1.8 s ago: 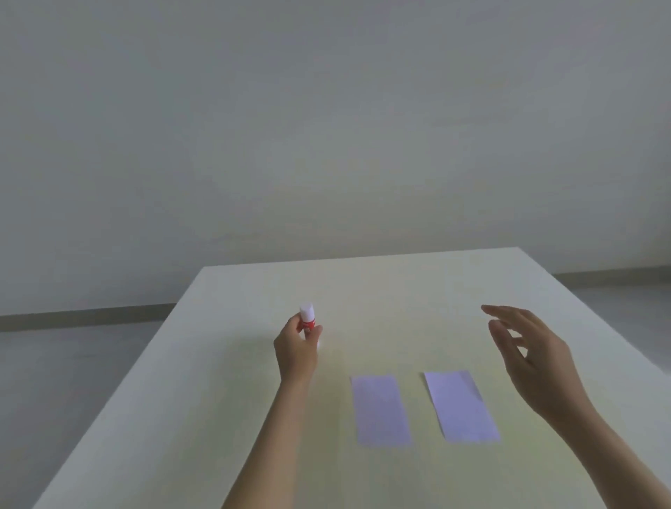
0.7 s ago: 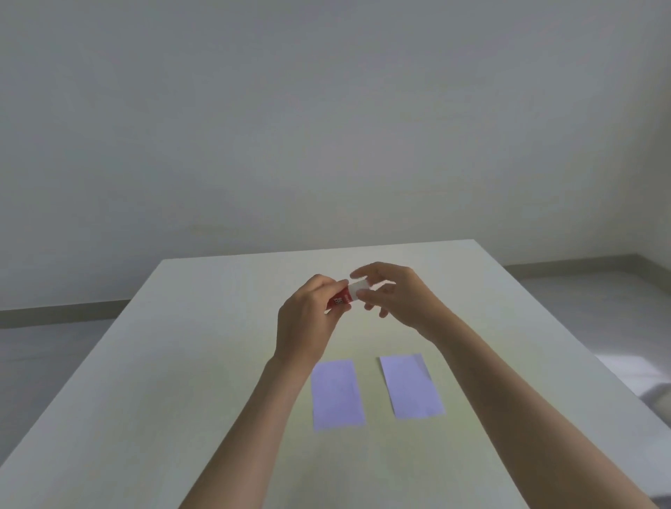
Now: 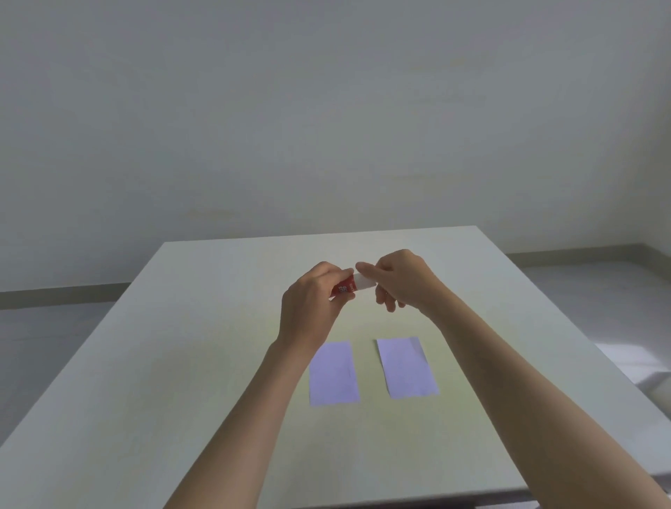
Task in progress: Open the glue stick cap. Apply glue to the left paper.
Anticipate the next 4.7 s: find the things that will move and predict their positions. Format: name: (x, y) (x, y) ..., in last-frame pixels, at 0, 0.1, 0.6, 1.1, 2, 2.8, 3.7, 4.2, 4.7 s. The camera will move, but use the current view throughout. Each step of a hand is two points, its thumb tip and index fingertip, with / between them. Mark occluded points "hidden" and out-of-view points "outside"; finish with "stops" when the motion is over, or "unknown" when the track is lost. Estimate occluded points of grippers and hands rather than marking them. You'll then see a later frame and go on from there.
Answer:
red and white glue stick: (344, 285) (345, 287) (347, 297) (324, 298) (310, 309) (352, 319) (345, 334) (329, 337) (322, 349)
white glue stick cap: (364, 281) (363, 283) (364, 292) (434, 288) (438, 311) stops
left hand: (351, 293)/(351, 271) (352, 294)/(351, 271) (354, 303)/(350, 283) (331, 299)/(324, 298) (316, 305)/(307, 304) (315, 382)/(314, 332) (322, 391)/(318, 340) (321, 392)/(320, 340) (321, 399)/(322, 341)
right hand: (359, 264)/(375, 288) (360, 275)/(371, 285) (366, 281)/(369, 294) (435, 286)/(433, 281) (433, 310)/(435, 285) (355, 312)/(355, 315) (345, 329)/(348, 330) (328, 332)/(331, 334) (321, 344)/(325, 345)

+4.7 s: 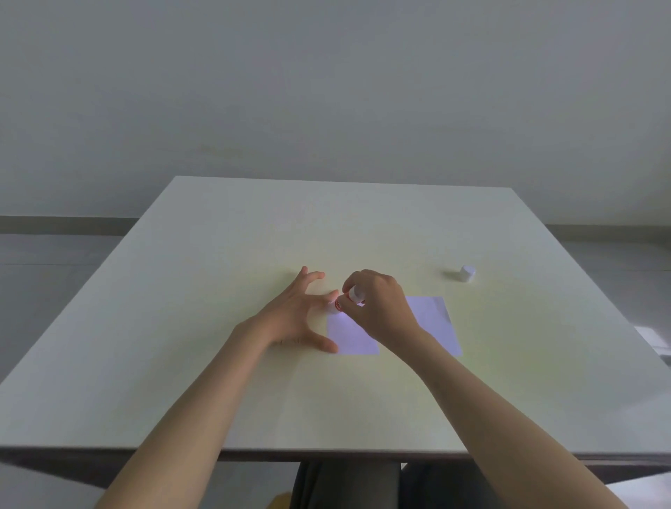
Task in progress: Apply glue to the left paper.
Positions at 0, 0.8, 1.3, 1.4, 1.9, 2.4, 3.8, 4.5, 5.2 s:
red and white glue stick: (345, 300) (370, 322) (395, 302) (386, 296) (374, 289) (373, 292) (352, 310) (394, 305) (390, 284)
left hand: (338, 349)/(342, 293) (339, 351)/(336, 290) (337, 346)/(336, 289) (337, 347)/(336, 288) (339, 349)/(354, 292) (339, 349)/(356, 294) (339, 350)/(345, 317) (340, 348)/(350, 296) (343, 328)/(343, 289)
right hand: (344, 295)/(348, 297) (367, 321)/(371, 325) (395, 296)/(398, 299) (388, 291)/(390, 294) (374, 287)/(375, 287) (371, 287)/(373, 286) (346, 308)/(350, 310) (393, 297)/(393, 299) (404, 279)/(394, 284)

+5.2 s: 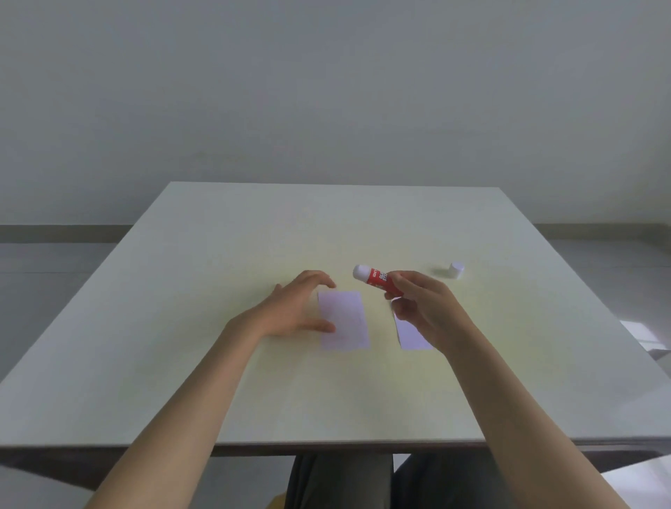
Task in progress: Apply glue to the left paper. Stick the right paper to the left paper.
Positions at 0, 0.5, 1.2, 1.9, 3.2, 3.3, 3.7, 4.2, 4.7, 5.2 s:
red and white glue stick: (380, 280) (343, 275) (283, 264) stops
lavender paper rectangle: (412, 334) (412, 334) (412, 334) (419, 307) (389, 307) (387, 309) (358, 287) (341, 303) (341, 315) (342, 316)
left hand: (335, 325)/(335, 287) (346, 270)/(347, 272) (286, 260)/(287, 271) (288, 266)/(289, 268) (363, 294)/(365, 298) (365, 295)/(365, 298) (335, 281)/(335, 285) (317, 299)/(321, 303) (315, 309)/(316, 317) (316, 313)/(316, 316)
right hand: (393, 276)/(383, 281) (363, 282)/(352, 287) (405, 320)/(423, 281) (401, 309)/(401, 276) (381, 269)/(376, 272) (378, 270)/(373, 272) (381, 273)/(381, 279) (363, 297)/(366, 303) (363, 311)/(367, 313) (363, 313)/(367, 315)

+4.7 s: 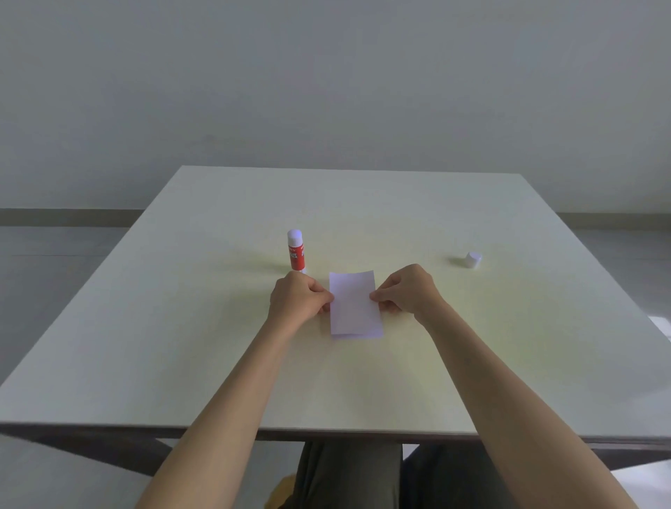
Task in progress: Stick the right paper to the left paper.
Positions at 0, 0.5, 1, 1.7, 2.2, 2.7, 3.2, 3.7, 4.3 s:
left hand: (327, 297)/(328, 305) (327, 300)/(327, 304) (325, 301)/(325, 297) (346, 326)/(349, 288) (346, 327)/(350, 290) (346, 326)/(349, 289) (345, 326)/(349, 290) (340, 325)/(329, 282) (339, 323)/(336, 273)
right hand: (376, 300)/(380, 302) (376, 301)/(379, 304) (379, 305)/(384, 306) (379, 303)/(385, 301) (376, 293)/(368, 286) (374, 295)/(365, 292) (374, 296)/(357, 287) (370, 298)/(350, 291) (370, 299)/(350, 289)

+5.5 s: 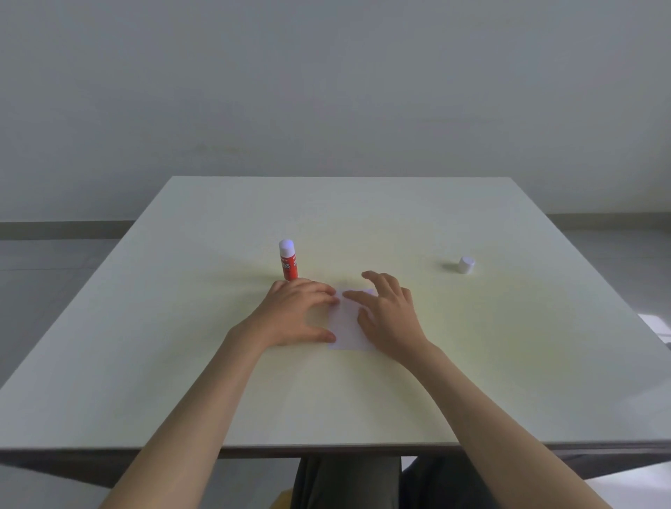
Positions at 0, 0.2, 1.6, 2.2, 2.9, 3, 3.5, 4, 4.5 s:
right hand: (365, 307)/(346, 291) (364, 308)/(340, 293) (355, 329)/(326, 322) (360, 327)/(331, 320) (362, 328)/(335, 324) (367, 335)/(339, 334) (398, 327)/(371, 325) (357, 341)/(351, 344) (378, 338)/(372, 345)

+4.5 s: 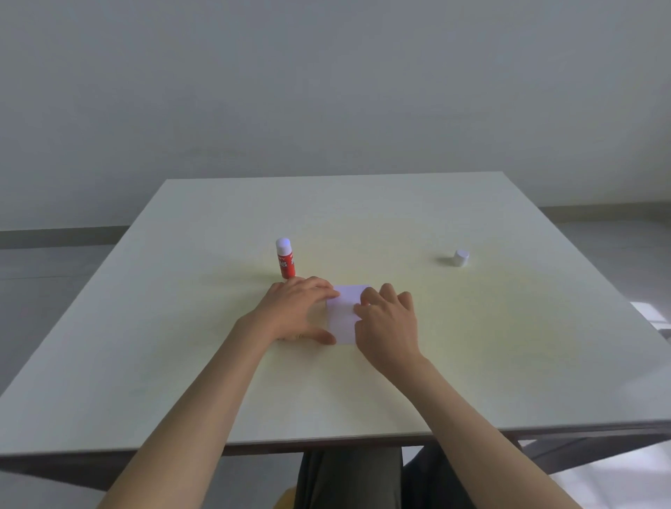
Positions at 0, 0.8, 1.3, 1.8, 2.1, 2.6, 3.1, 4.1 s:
left hand: (336, 337)/(338, 289) (335, 335)/(337, 289) (331, 335)/(334, 290) (331, 335)/(334, 289) (331, 334)/(334, 290) (330, 334)/(334, 290) (331, 334)/(330, 283) (287, 264)/(275, 247)
right hand: (376, 332)/(371, 339) (360, 322)/(340, 320) (381, 307)/(359, 306) (364, 312)/(340, 309) (387, 308)/(364, 307) (386, 319)/(363, 316) (386, 311)/(362, 303) (448, 259)/(463, 238)

